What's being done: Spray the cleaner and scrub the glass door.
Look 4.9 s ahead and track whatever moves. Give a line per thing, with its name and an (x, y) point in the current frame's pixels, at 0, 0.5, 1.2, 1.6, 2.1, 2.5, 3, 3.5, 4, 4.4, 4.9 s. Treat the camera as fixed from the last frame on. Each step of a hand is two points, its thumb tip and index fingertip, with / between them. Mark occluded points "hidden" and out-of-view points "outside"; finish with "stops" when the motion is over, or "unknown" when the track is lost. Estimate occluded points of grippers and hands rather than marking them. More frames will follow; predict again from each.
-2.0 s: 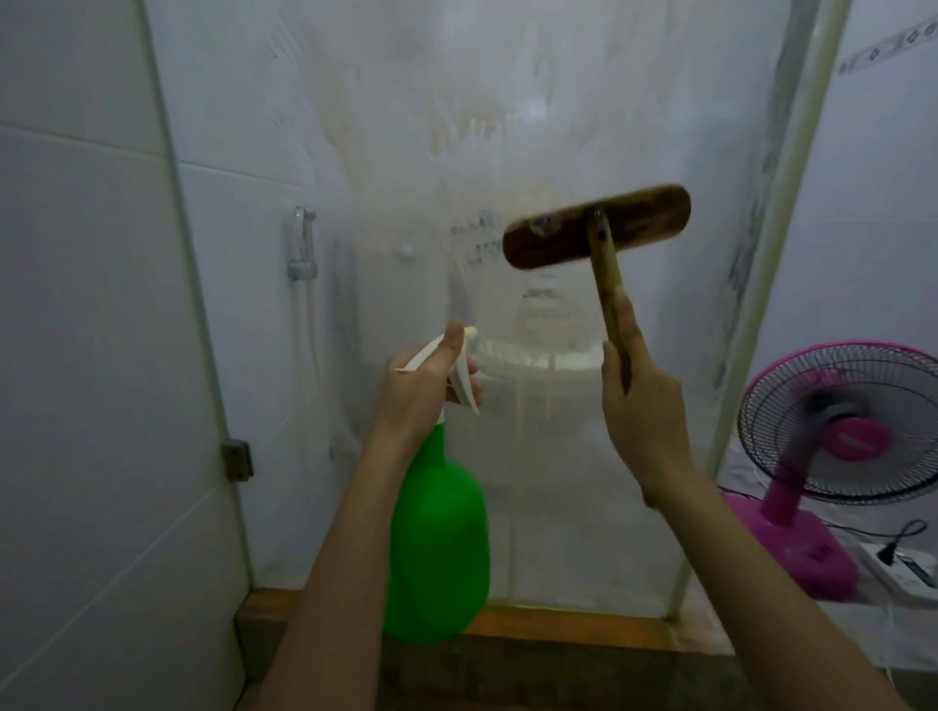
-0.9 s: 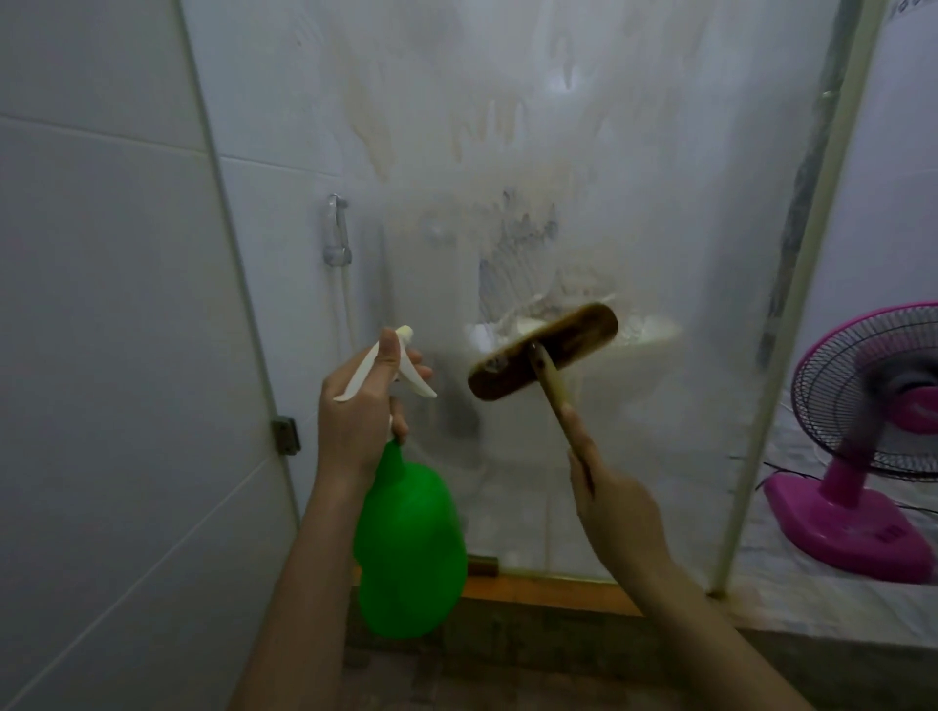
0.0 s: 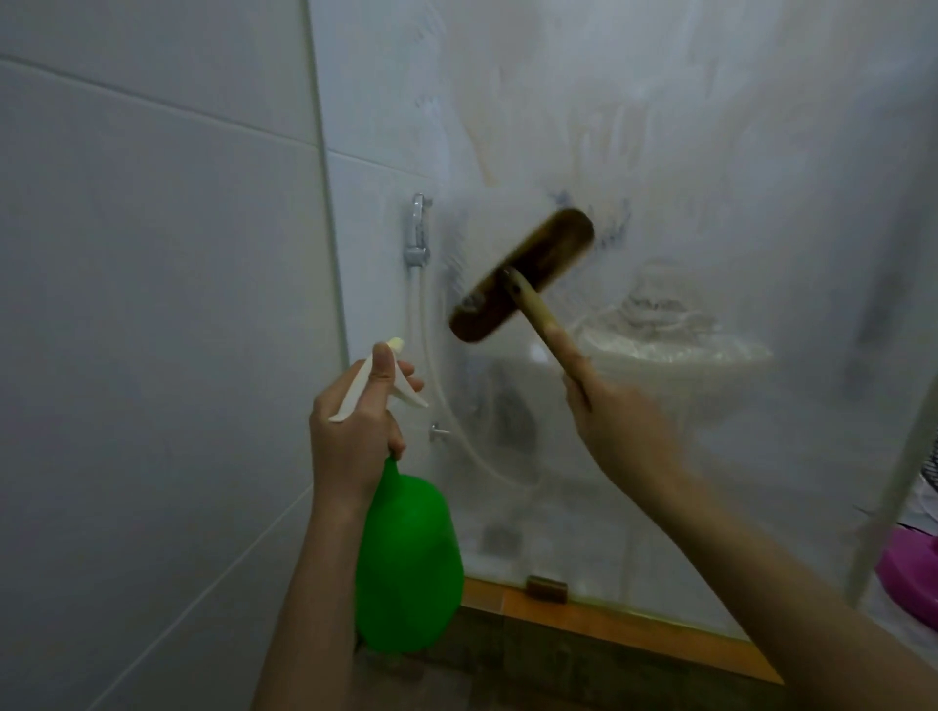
green spray bottle: (406, 534) (443, 540) (558, 560) (585, 581) (623, 646) (649, 693) outside outside (451, 699) (415, 689) outside
wooden long-handled scrub brush: (525, 292) (590, 317) (771, 76) (861, 138) (839, 312) (770, 501) (687, 465) (621, 404) (529, 394) (426, 318) (413, 397)
left hand: (373, 342)/(411, 368) (423, 346)/(456, 371) (537, 369)/(571, 384) (587, 402)/(604, 432) (629, 473)/(643, 500) (636, 517)/(652, 539) (577, 567)/(597, 582) (506, 522)/(536, 539) (405, 511)/(441, 525) (360, 513)/(399, 530) (351, 543)/(394, 552)
right hand: (568, 373)/(559, 313) (629, 416)/(630, 346) (764, 208)/(801, 137) (838, 264)/(889, 201) (814, 428)/(854, 380) (752, 601)/(783, 556) (699, 571)/(716, 520) (642, 506)/(656, 457) (579, 487)/(568, 434) (471, 384)/(456, 333) (474, 467)/(445, 418)

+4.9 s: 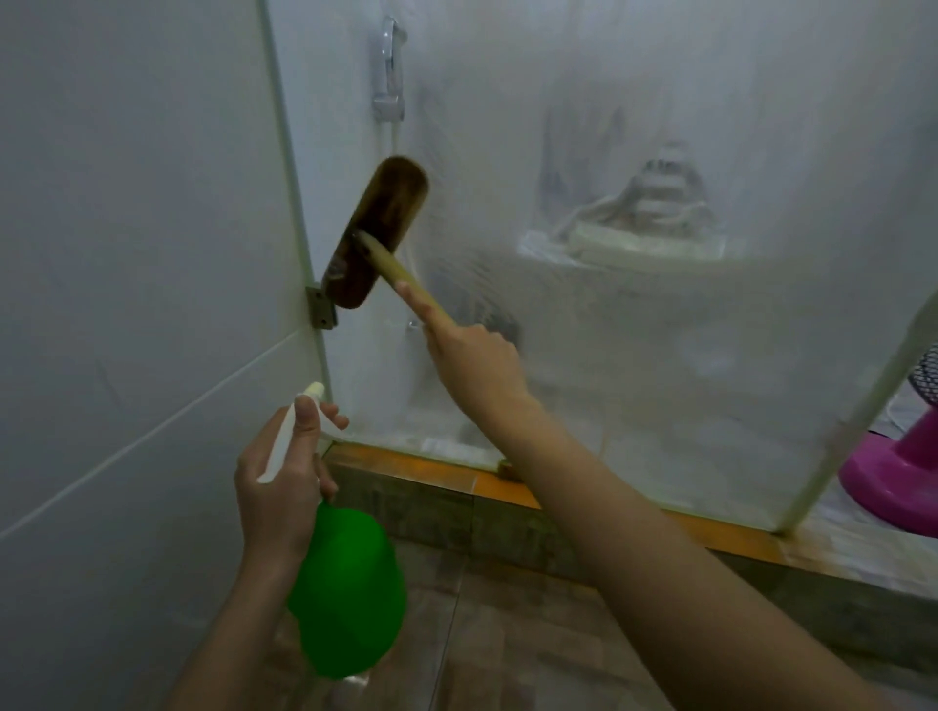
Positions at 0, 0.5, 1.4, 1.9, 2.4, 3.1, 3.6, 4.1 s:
green spray bottle: (346, 564) (350, 584) (390, 616) (473, 593) (531, 605) (572, 587) (573, 593) (602, 627)
wooden long-handled scrub brush: (374, 248) (376, 358) (437, 398) (574, 334) (671, 360) (732, 211) (732, 338) (798, 408)
left hand: (296, 394)/(346, 405) (313, 424)/(352, 430) (404, 442)/(419, 496) (471, 434)/(495, 449) (528, 438)/(556, 461) (567, 421)/(588, 443) (566, 430)/(588, 451) (604, 468)/(628, 491)
right hand: (444, 334)/(411, 274) (441, 422)/(407, 372) (492, 476)/(469, 422) (602, 440)/(610, 381) (673, 469)/(697, 416) (719, 343)/(754, 287) (727, 452)/(758, 402) (773, 511)/(807, 469)

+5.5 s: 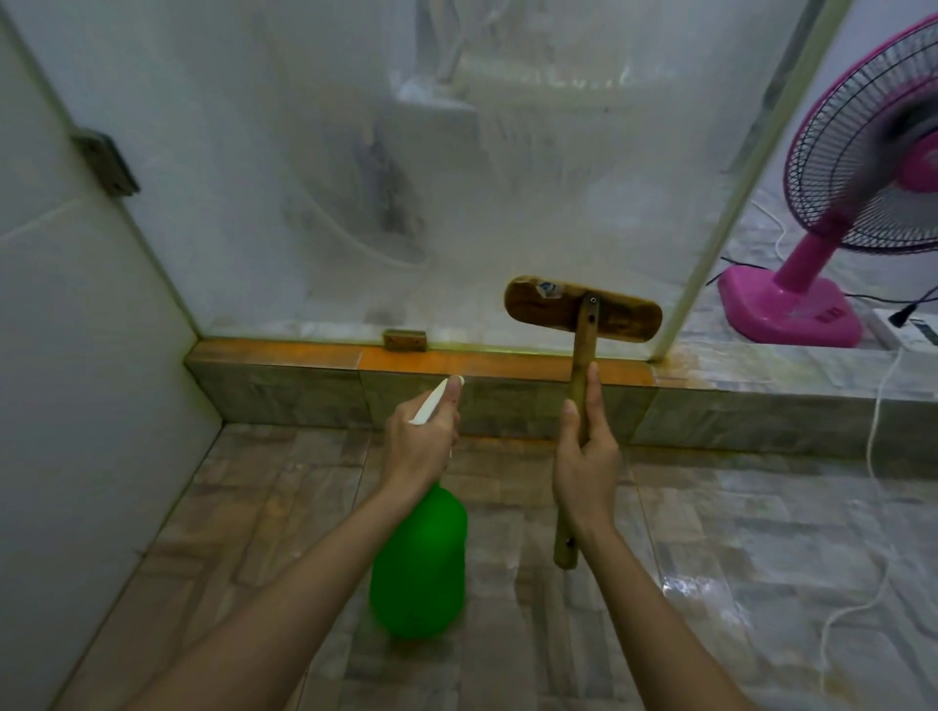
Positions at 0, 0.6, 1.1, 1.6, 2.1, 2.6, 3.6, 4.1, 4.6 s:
green spray bottle: (421, 538) (493, 525) (467, 520) (377, 517) (343, 536) (348, 544) (330, 560) (290, 563) (222, 565)
wooden long-handled scrub brush: (586, 325) (635, 340) (605, 354) (540, 366) (489, 364) (523, 364) (567, 372) (580, 374) (433, 361)
left hand: (453, 379)/(460, 422) (552, 370)/(551, 417) (495, 364)/(508, 405) (387, 364)/(406, 387) (348, 379)/(372, 402) (357, 393)/(383, 415) (343, 404)/(373, 421) (288, 395)/(321, 410) (196, 399)/(234, 412)
right hand: (570, 406)/(596, 363) (624, 405)/(645, 362) (606, 418)/(621, 375) (525, 400)/(545, 357) (480, 395)/(496, 353) (510, 394)/(526, 355) (548, 404)/(571, 364) (566, 406)/(587, 367) (420, 399)/(442, 356)

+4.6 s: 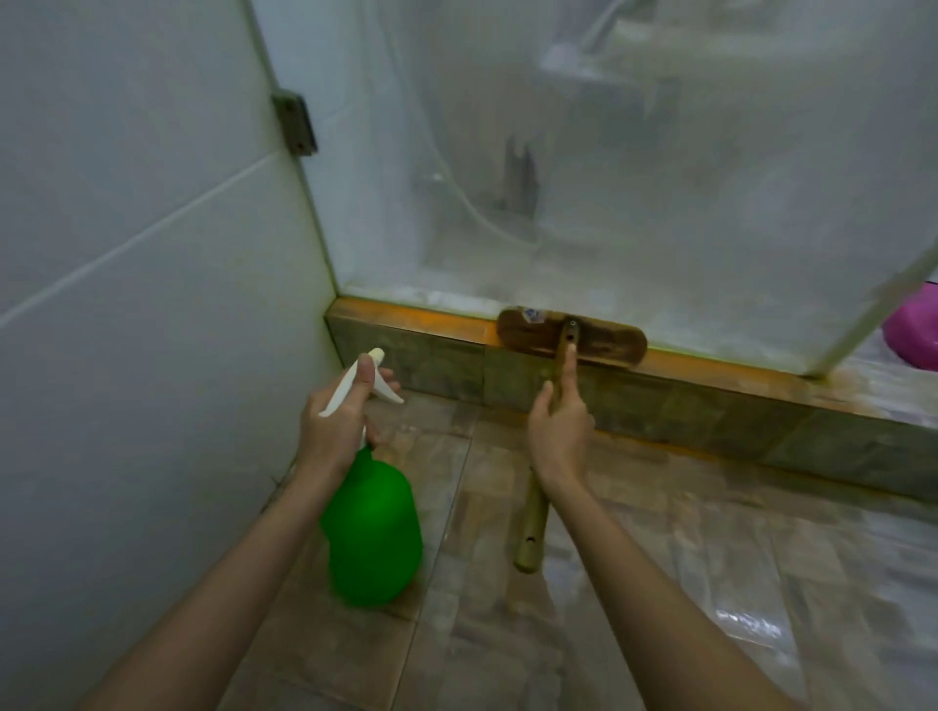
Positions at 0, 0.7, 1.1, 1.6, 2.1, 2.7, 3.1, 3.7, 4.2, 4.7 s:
green spray bottle: (371, 509) (292, 498) (275, 493) (280, 495) (308, 487) (314, 491) (356, 483) (401, 484) (422, 482) (460, 482)
wooden long-handled scrub brush: (570, 344) (408, 316) (466, 320) (423, 283) (418, 270) (363, 264) (492, 281) (544, 295) (540, 248) (653, 144)
left hand: (359, 352)/(389, 369) (265, 356)/(300, 368) (246, 354)/(277, 353) (258, 356)/(291, 357) (286, 353)/(317, 357) (293, 355)/(326, 363) (341, 345)/(369, 357) (396, 347)/(424, 356) (411, 345)/(440, 353) (459, 340)/(490, 351)
right hand: (552, 382)/(579, 341) (387, 355)/(412, 309) (437, 363)/(464, 322) (436, 352)/(429, 293) (479, 313)/(427, 267) (421, 302)/(368, 255) (549, 342)/(508, 284) (581, 373)/(561, 317) (565, 326)/(569, 271) (653, 252)/(683, 191)

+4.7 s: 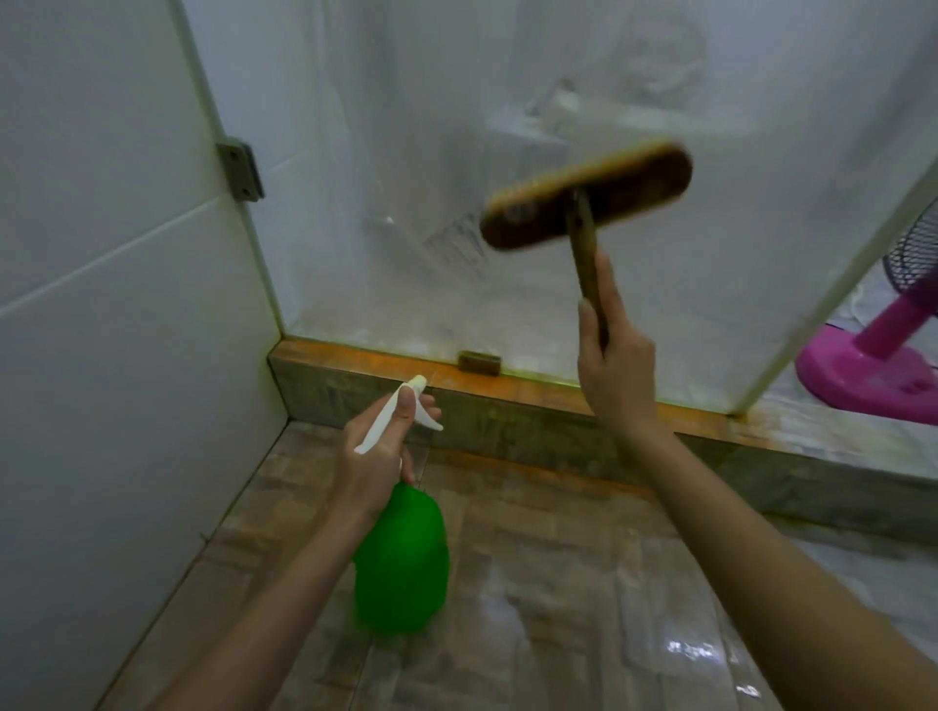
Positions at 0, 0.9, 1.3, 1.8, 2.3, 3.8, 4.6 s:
green spray bottle: (402, 537) (495, 557) (505, 558) (499, 564) (491, 527) hidden hidden
wooden long-handled scrub brush: (582, 210) (718, 334) (706, 399) (686, 422) (683, 382) outside hidden
left hand: (403, 389)/(435, 399) (513, 400)/(533, 410) (519, 411)/(539, 424) (514, 417)/(529, 427) (487, 376)/(518, 392) unknown
right hand: (586, 306)/(610, 252) (700, 410)/(734, 365) (688, 463)/(717, 427) (673, 483)/(701, 445) (666, 449)/(698, 409) outside unknown

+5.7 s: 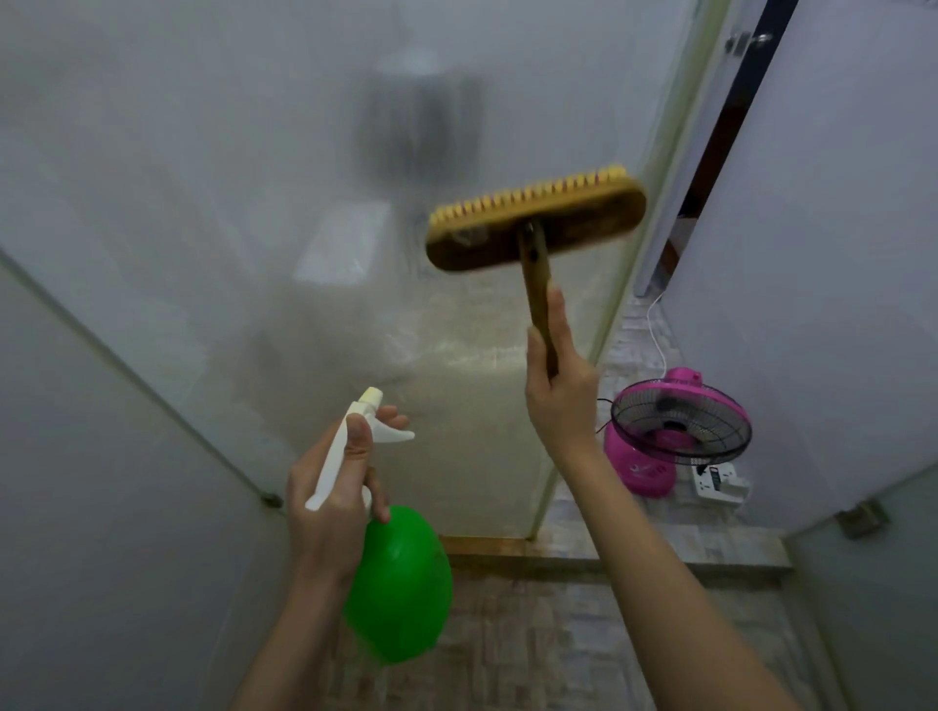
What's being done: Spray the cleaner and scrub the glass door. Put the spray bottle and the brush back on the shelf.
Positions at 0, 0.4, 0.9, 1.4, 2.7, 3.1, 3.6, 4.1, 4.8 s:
green spray bottle: (396, 559) (321, 557) (10, 593) outside outside hidden hidden hidden hidden
wooden long-handled scrub brush: (535, 239) (452, 247) (127, 173) (147, 221) outside hidden hidden outside outside
left hand: (352, 415)/(401, 413) (226, 399)/(288, 382) outside outside unknown
right hand: (536, 331)/(558, 283) (465, 341)/(477, 283) (200, 276)/(179, 207) (198, 314)/(181, 252) outside outside outside outside outside

